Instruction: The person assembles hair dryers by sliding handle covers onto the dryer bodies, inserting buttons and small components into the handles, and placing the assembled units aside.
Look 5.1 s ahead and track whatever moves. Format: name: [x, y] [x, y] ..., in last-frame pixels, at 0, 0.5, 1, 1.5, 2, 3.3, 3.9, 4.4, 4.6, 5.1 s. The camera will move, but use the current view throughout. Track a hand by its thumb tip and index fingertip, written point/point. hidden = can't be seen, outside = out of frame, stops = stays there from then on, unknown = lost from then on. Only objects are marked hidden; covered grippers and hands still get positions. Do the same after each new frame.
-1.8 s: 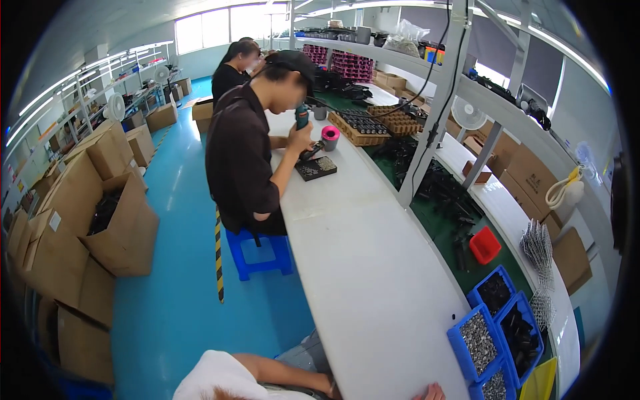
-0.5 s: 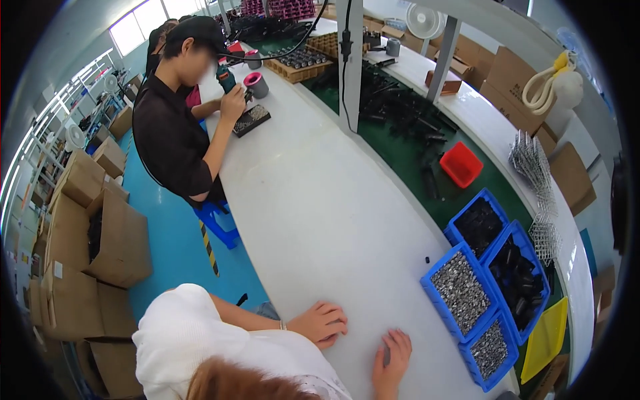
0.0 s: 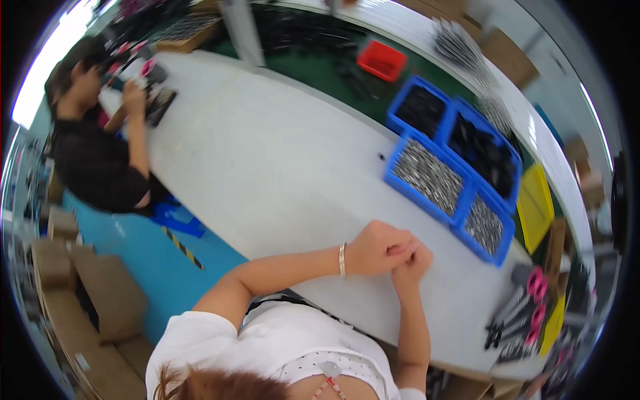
grey and pink hair dryer body: [153, 75] [153, 75] [153, 75] [153, 75] [153, 75] [153, 75] [153, 75] [153, 75] [258, 121] [410, 265]
left hand: [413, 248]/[387, 248] [413, 223]/[401, 226] [393, 201]/[395, 196] [382, 200]/[406, 171] [383, 233]/[406, 216] [365, 258]/[380, 238] [363, 247]/[370, 230] [239, 140]/[224, 116] [258, 163]/[250, 156] [354, 308]/[360, 302]
right hand: [397, 240]/[408, 259] [403, 228]/[406, 237] [392, 232]/[399, 241] [397, 223]/[406, 237] [389, 234]/[396, 247] [400, 230]/[407, 245] [404, 230]/[412, 244] [408, 231]/[416, 246] [397, 241]/[404, 254] [371, 276]/[371, 274]

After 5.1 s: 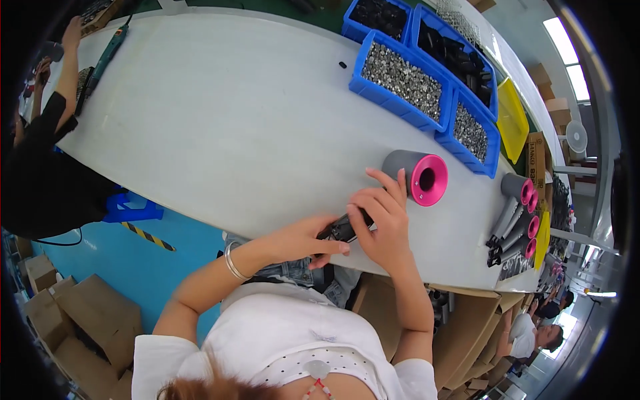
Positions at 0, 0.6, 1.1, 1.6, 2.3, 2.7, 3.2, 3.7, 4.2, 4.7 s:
grey and pink hair dryer body: [400, 182] [391, 181] [385, 176] [387, 176] [390, 175] [387, 178] [431, 186] [479, 222] [523, 257] [569, 198]
grey tubular handle cover: hidden hidden hidden hidden hidden hidden hidden hidden [443, 314] [436, 279]
left hand: [346, 250]/[350, 240] [334, 220]/[339, 231] [328, 222]/[343, 225] [331, 217]/[345, 218] [330, 241]/[345, 202] [330, 242]/[342, 207] [311, 228]/[322, 203] [313, 217]/[321, 197] [350, 246]/[362, 213] [398, 210]/[413, 164]
right hand: [357, 205]/[357, 203] [340, 232]/[346, 222] [337, 230]/[339, 225] [343, 233]/[340, 220] [350, 235]/[353, 233] [343, 237]/[346, 231] [321, 226]/[327, 224] [472, 304]/[485, 311] [451, 324]/[441, 328] [453, 294]/[421, 272]

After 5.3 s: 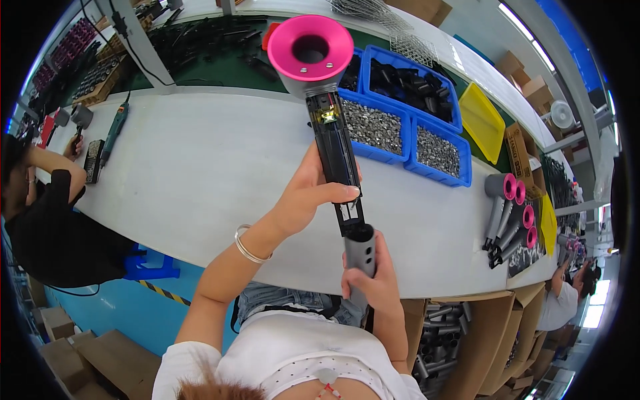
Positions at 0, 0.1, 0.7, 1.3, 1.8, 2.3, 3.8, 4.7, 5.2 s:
grey and pink hair dryer body: [320, 88] [339, 93] [331, 167] [350, 174] [344, 176] [348, 176] [335, 188] [335, 189] [339, 193]
grey tubular handle cover: [360, 262] [358, 264] [342, 259] [350, 234] [345, 240] [344, 235] [327, 251] [328, 250] [329, 256]
left hand: [349, 191]/[346, 151] [362, 198]/[358, 157] [307, 89]/[341, 99] [360, 110]/[364, 116] [311, 103]/[340, 107] [348, 191]/[353, 180] [328, 209]/[338, 194] [339, 208]/[338, 196] [344, 211]/[342, 196]
right hand: [346, 266]/[350, 242] [345, 263]/[349, 242] [327, 252]/[348, 228] [344, 232]/[366, 217] [325, 241]/[346, 217] [327, 239]/[347, 216] [356, 210]/[351, 197] [387, 122]/[391, 112] [344, 75]/[344, 73]

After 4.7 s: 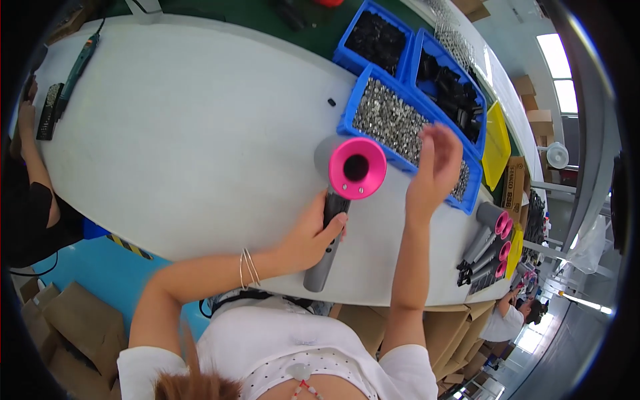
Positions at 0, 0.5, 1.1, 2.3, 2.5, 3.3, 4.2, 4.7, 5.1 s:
grey and pink hair dryer body: [341, 191] [344, 196] [345, 193] [354, 198] [351, 233] [314, 205] [316, 196] stops
grey tubular handle cover: [322, 260] [321, 266] [321, 263] [340, 265] [339, 274] [309, 246] [305, 238] stops
curved black plastic panel: [337, 205] [340, 211] [340, 207] [350, 219] [347, 249] hidden hidden hidden hidden
small black insert: hidden [380, 47] [371, 223] hidden hidden hidden hidden hidden hidden
small silver button: hidden hidden hidden hidden hidden hidden [370, 227] [319, 215] [325, 211]
left hand: [344, 218]/[342, 197] [348, 222]/[346, 198] [346, 220]/[345, 197] [318, 180]/[321, 129] [384, 205]/[395, 177] [324, 147]/[342, 158] [343, 156]/[349, 162] [339, 150]/[347, 159] [346, 151]/[349, 158]
right hand: [429, 138]/[436, 127] [379, 50]/[380, 47] [371, 227]/[375, 218] [320, 261]/[342, 243] [315, 271]/[338, 247] [302, 236]/[313, 215] [378, 221]/[377, 216] [326, 219]/[322, 213] [334, 224]/[329, 218]

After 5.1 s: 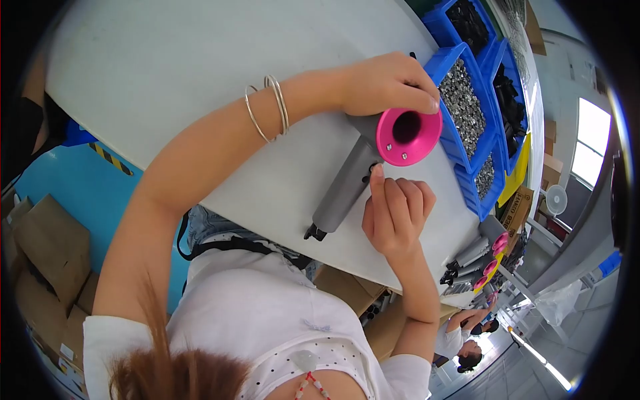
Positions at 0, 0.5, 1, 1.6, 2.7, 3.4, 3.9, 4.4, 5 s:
grey and pink hair dryer body: [373, 140] [375, 143] [380, 151] [382, 156] [400, 164] [373, 147] [452, 250] hidden hidden
grey tubular handle cover: [345, 186] [350, 187] [355, 193] [369, 196] [395, 193] [368, 196] [427, 268] hidden hidden
small silver button: [374, 166] [369, 158] [376, 169] [388, 174] [407, 180] [370, 166] hidden hidden hidden
small silver button: hidden hidden [485, 178] [452, 190] [399, 188] hidden hidden hidden hidden
left hand: [431, 111]/[422, 120] [426, 106]/[418, 115] [428, 104]/[419, 118] [425, 107]/[417, 115] [436, 106]/[427, 112] [407, 94]/[408, 100] [391, 102]/[381, 107] [401, 120]/[393, 122] [404, 114]/[396, 118]
right hand: [378, 184]/[379, 175] [376, 186]/[374, 171] [480, 174]/[486, 171] [461, 189]/[463, 179] [382, 196]/[399, 185] [361, 176]/[362, 154] [443, 262]/[442, 250] [477, 240]/[482, 241] [383, 144]/[383, 132]

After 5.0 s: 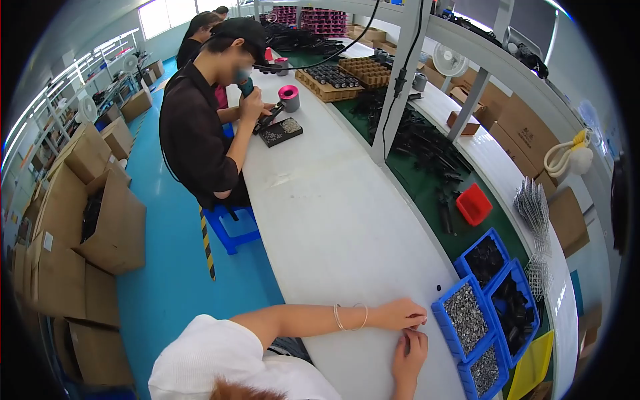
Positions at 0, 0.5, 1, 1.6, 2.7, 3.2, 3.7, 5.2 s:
left hand: [424, 318]/[420, 322] [422, 315]/[419, 319] [413, 338]/[418, 333] [416, 329]/[425, 320] [413, 333]/[420, 327] [408, 333]/[421, 322] [387, 329]/[403, 320] [317, 200]/[312, 171]
right hand: [406, 338]/[408, 330] [404, 343]/[405, 336] [371, 343]/[393, 325] [348, 324]/[359, 300] [348, 331]/[370, 300] [355, 339]/[372, 303] [372, 338]/[385, 313] [382, 316]/[396, 302]

